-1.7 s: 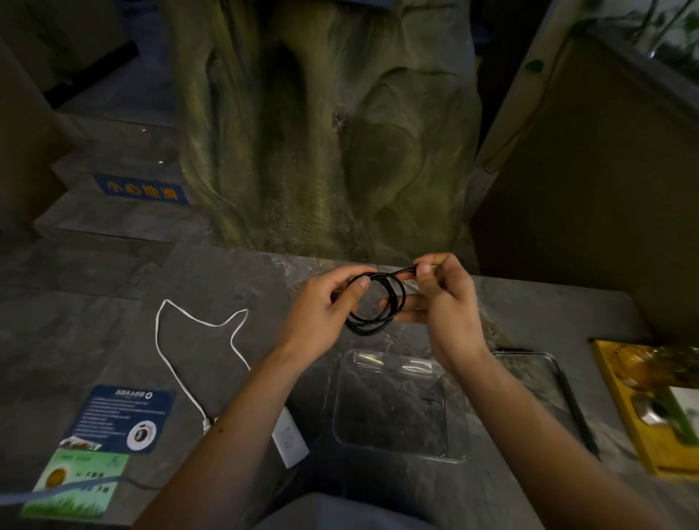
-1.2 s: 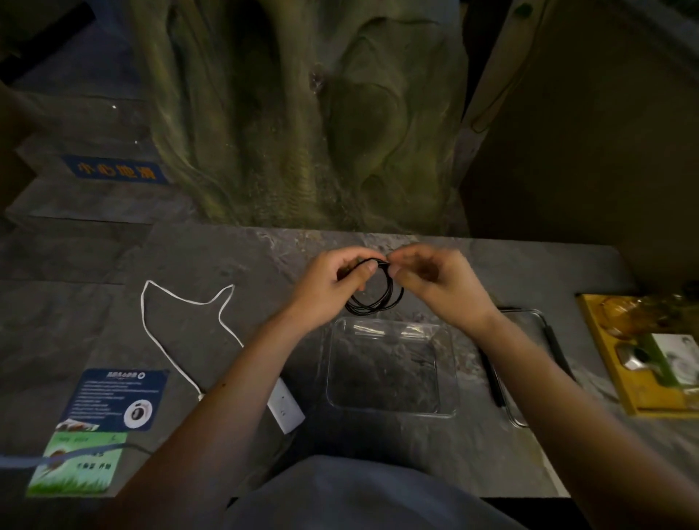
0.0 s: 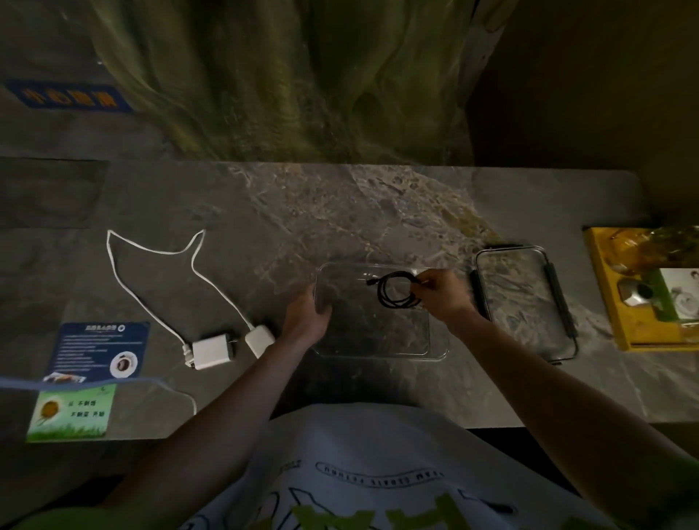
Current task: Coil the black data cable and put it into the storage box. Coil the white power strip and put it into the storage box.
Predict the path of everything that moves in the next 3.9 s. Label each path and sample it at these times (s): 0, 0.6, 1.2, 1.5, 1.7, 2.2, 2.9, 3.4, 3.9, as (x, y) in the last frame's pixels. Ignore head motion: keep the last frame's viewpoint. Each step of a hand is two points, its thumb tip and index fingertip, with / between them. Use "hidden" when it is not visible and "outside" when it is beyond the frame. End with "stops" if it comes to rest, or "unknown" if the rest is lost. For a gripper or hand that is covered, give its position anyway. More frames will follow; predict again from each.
left hand: (330, 305)/(322, 285) (317, 310)/(316, 290) (317, 314)/(315, 289) (318, 313)/(316, 288) (318, 314)/(316, 289) (317, 315)/(317, 290) (269, 342)/(255, 335) (292, 352)/(250, 347) (275, 360)/(252, 351)
right hand: (412, 288)/(409, 286) (417, 299)/(414, 298) (412, 302)/(423, 286) (394, 317)/(376, 286) (395, 324)/(382, 293) (400, 325)/(389, 293) (334, 300)/(320, 274) (314, 322)/(305, 299) (314, 325)/(309, 306)

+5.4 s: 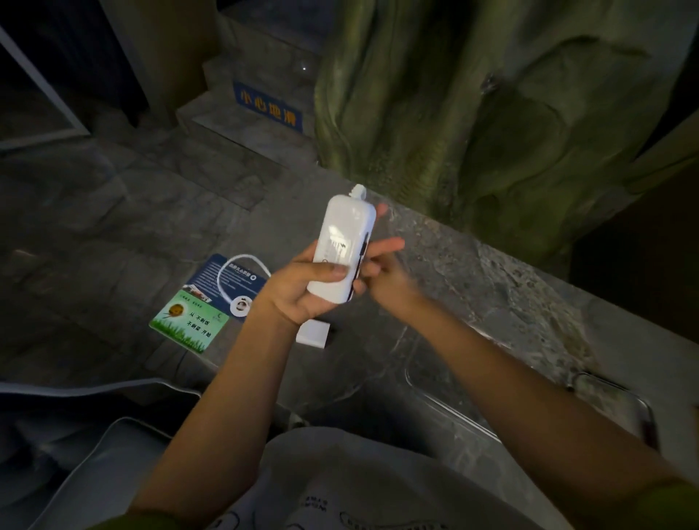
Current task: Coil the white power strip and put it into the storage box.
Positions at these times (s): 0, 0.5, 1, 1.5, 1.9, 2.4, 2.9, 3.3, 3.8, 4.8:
white power strip with cord: (342, 248) (329, 175) (323, 176) (368, 233) (390, 235) (347, 134) (372, 196) (401, 256) (389, 178) (380, 213)
left hand: (362, 272)/(392, 220) (356, 205)/(349, 160) (334, 209)/(333, 154) (342, 253)/(391, 218) (366, 275)/(408, 242) (366, 175)/(364, 116) (363, 230)/(379, 180) (371, 287)/(402, 267) (404, 235)/(447, 155) (359, 236)/(391, 202)
right hand: (360, 262)/(352, 252) (362, 269)/(368, 289) (409, 238)/(412, 249) (410, 168)/(417, 167) (407, 175)/(410, 172) (399, 223)/(397, 241) (414, 207)/(420, 213) (423, 185)/(430, 177) (410, 196)/(410, 218) (429, 200)/(434, 198)

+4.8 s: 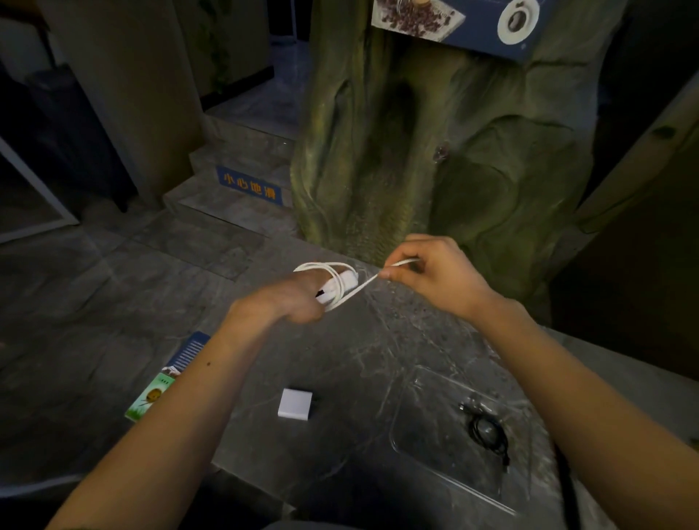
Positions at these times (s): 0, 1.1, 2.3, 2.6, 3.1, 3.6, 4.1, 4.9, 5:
white power strip with cord: (336, 288) (338, 287) (349, 291) (358, 299) (392, 298) (402, 288) (399, 284) (418, 286) (433, 289)
left hand: (323, 309)/(351, 274) (348, 273)/(400, 272) (335, 267)/(361, 276) (344, 273)/(364, 297) (382, 268)/(409, 290) (394, 258)/(421, 268) (382, 266)/(406, 267) (407, 261)/(411, 256) (429, 264)/(427, 258)
right hand: (378, 273)/(384, 270) (362, 295)/(359, 298) (398, 285)/(386, 282) (420, 282)/(413, 286) (456, 274)/(441, 275) (442, 282)/(431, 269) (431, 290)/(416, 277) (445, 285)/(441, 275) (451, 297)/(450, 279)

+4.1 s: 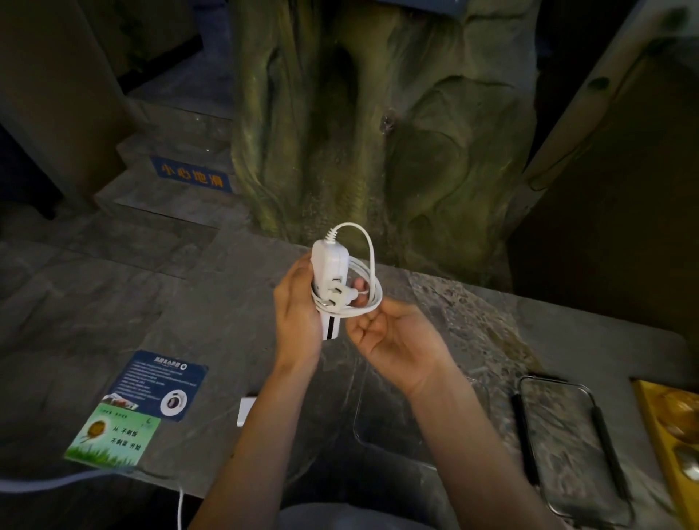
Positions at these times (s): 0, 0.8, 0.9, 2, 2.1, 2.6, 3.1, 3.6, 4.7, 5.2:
white power strip with cord: (330, 287) (351, 287) (367, 288) (321, 284) (320, 283) (387, 338) (422, 345) (410, 329) (423, 373) (424, 377)
left hand: (310, 269)/(336, 267) (336, 261)/(342, 252) (358, 262)/(359, 253) (305, 260)/(316, 263) (308, 259)/(317, 263) (387, 309)/(392, 325) (431, 299)/(435, 297) (405, 295)/(417, 300) (422, 347)/(411, 357) (436, 372)/(419, 369)
right hand: (363, 291)/(347, 278) (378, 284)/(375, 270) (385, 295)/(385, 274) (440, 301)/(423, 287) (438, 302)/(421, 290) (424, 294)/(418, 287) (435, 277)/(439, 277) (456, 284)/(432, 285) (442, 360)/(444, 356) (445, 371)/(438, 371)

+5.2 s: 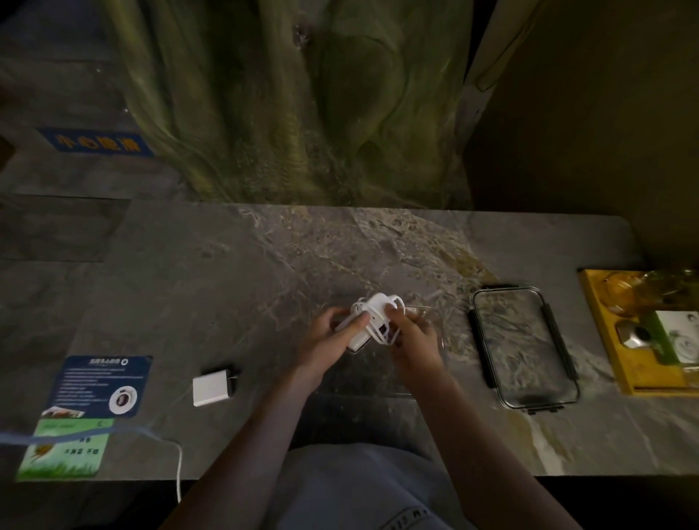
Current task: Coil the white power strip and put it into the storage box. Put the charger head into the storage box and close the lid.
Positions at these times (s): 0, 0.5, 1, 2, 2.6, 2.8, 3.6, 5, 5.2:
white power strip with cord: (367, 320) (367, 333) (361, 342) (359, 333) stops
white square charger head: (211, 388) (211, 388) (211, 388) (211, 388) (211, 388) (211, 388) (211, 388) (211, 388) (225, 383)
left hand: (374, 314)/(362, 313) (369, 328)/(363, 328) (354, 326)/(349, 327) (355, 325)/(346, 328) (356, 317)/(341, 333) (362, 323)/(343, 338) (351, 363)/(351, 354) (252, 378)/(231, 342) (232, 389)/(212, 349)
right hand: (388, 309)/(383, 311) (384, 328)/(382, 331) (377, 332)/(379, 331) (368, 329)/(380, 328) (370, 338)/(387, 330) (371, 339)/(389, 331) (378, 350)/(397, 333) (311, 369)/(312, 330) (297, 383)/(294, 338)

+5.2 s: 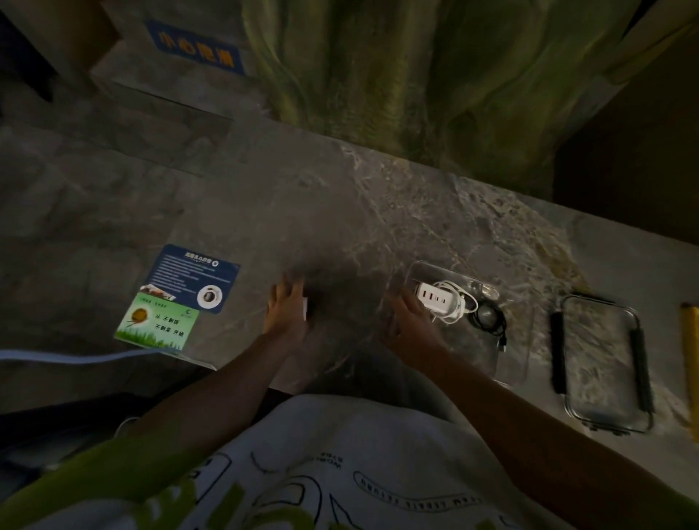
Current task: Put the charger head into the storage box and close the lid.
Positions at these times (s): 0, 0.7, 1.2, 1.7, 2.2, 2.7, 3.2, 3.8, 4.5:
white square charger head: (301, 309) (310, 302) (398, 300) (456, 320) (482, 341) (470, 355) (470, 359) (477, 359) (477, 360)
left hand: (310, 317)/(299, 274) (316, 313)/(311, 287) (398, 314)/(402, 277) (453, 335)/(460, 294) (402, 322)/(400, 304) (399, 323)/(397, 309) stops
right hand: (384, 329)/(388, 286) (386, 333)/(389, 283) (412, 327)/(421, 275) (464, 347)/(473, 310) (495, 362)/(494, 324) (486, 370)/(480, 338) (482, 361)/(473, 339) (497, 354)/(475, 328) (604, 402)/(625, 417)

